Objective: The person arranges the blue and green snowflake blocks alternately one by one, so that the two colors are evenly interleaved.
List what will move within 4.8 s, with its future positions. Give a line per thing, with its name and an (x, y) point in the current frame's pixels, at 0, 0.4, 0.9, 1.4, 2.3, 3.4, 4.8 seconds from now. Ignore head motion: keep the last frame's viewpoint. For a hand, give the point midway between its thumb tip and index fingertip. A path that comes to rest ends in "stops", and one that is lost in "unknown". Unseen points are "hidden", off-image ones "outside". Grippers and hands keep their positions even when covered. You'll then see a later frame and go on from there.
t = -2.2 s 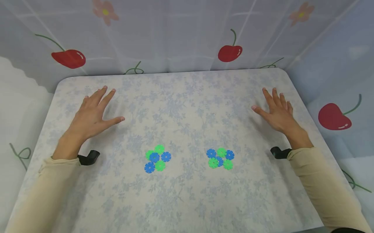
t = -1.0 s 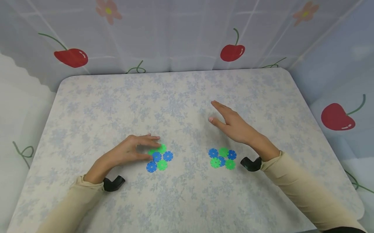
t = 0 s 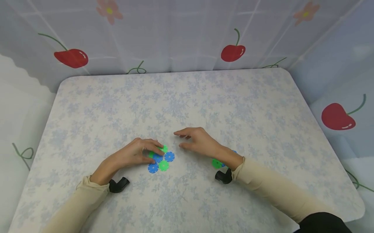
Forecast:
blue snowflake block: (158, 158) (158, 157) (158, 157) (158, 157) (154, 149) (159, 112) (159, 113)
left hand: (161, 160) (161, 159) (161, 159) (161, 158) (156, 149) (160, 112) (161, 113)
right hand: (178, 140) (173, 146) (171, 146) (170, 146) (167, 148) (163, 152) (161, 152)

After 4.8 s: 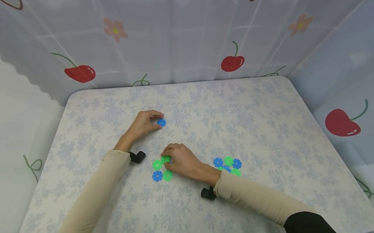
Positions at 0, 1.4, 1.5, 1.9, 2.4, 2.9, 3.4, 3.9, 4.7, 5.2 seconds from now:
green snowflake block: (166, 159) (172, 127) (171, 126) stops
right hand: (165, 160) (172, 126) (172, 126) (171, 124) (170, 124) (170, 124) (169, 124) (170, 124) (174, 166) (174, 170)

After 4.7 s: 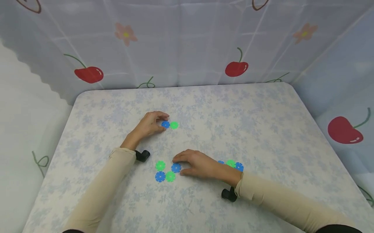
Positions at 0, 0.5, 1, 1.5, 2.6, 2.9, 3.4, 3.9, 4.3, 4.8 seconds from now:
blue snowflake block: (176, 168) (176, 169) (178, 169) (178, 169) (185, 134) (185, 129) (183, 127) stops
left hand: (169, 123) (175, 124) stops
right hand: (178, 167) (177, 170) (177, 170) (178, 169) (185, 134) (185, 130) (183, 127) stops

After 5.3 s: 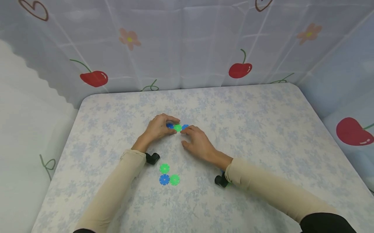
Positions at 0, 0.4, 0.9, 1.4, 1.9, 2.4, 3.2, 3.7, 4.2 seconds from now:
green snowflake block: (165, 168) (165, 168) (165, 170) (165, 170) (167, 167) (168, 167) (177, 158) (186, 146) (192, 137)
left hand: (180, 127) (181, 127) (186, 125) (191, 128) stops
right hand: (183, 137) (172, 163) (167, 168) (166, 169) (167, 168) (169, 167) (178, 158) (187, 145) (193, 136)

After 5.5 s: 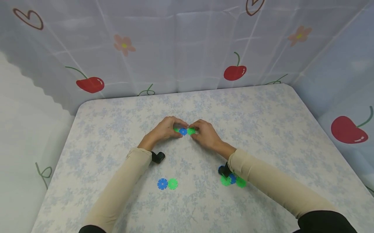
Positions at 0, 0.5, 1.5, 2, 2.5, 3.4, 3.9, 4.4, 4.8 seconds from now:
blue snowflake block: (162, 184) (162, 184) (161, 187) (160, 192) (161, 194) (177, 174) (187, 157) (197, 139) (200, 133)
right hand: (191, 131) (191, 135) (162, 189) (161, 192) (161, 195) (176, 176) (186, 157) (196, 139) (199, 133)

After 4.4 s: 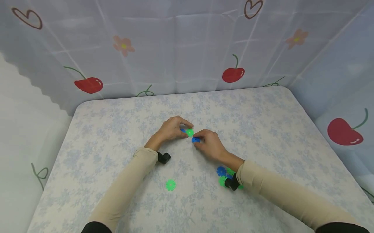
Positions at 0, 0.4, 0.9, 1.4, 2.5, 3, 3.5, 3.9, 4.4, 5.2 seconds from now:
blue snowflake block: (196, 140) (199, 134) stops
green snowflake block: (171, 185) (171, 185) (171, 185) (171, 185) (170, 186) (170, 190) (171, 192) (178, 184) (200, 152) (208, 134)
left hand: (192, 132) (192, 132) (192, 132) (192, 132) (197, 132) (201, 132) stops
right hand: (195, 140) (198, 134) (198, 132) (197, 133) (171, 188) (170, 193) (171, 194) (177, 186) (200, 153) (208, 134)

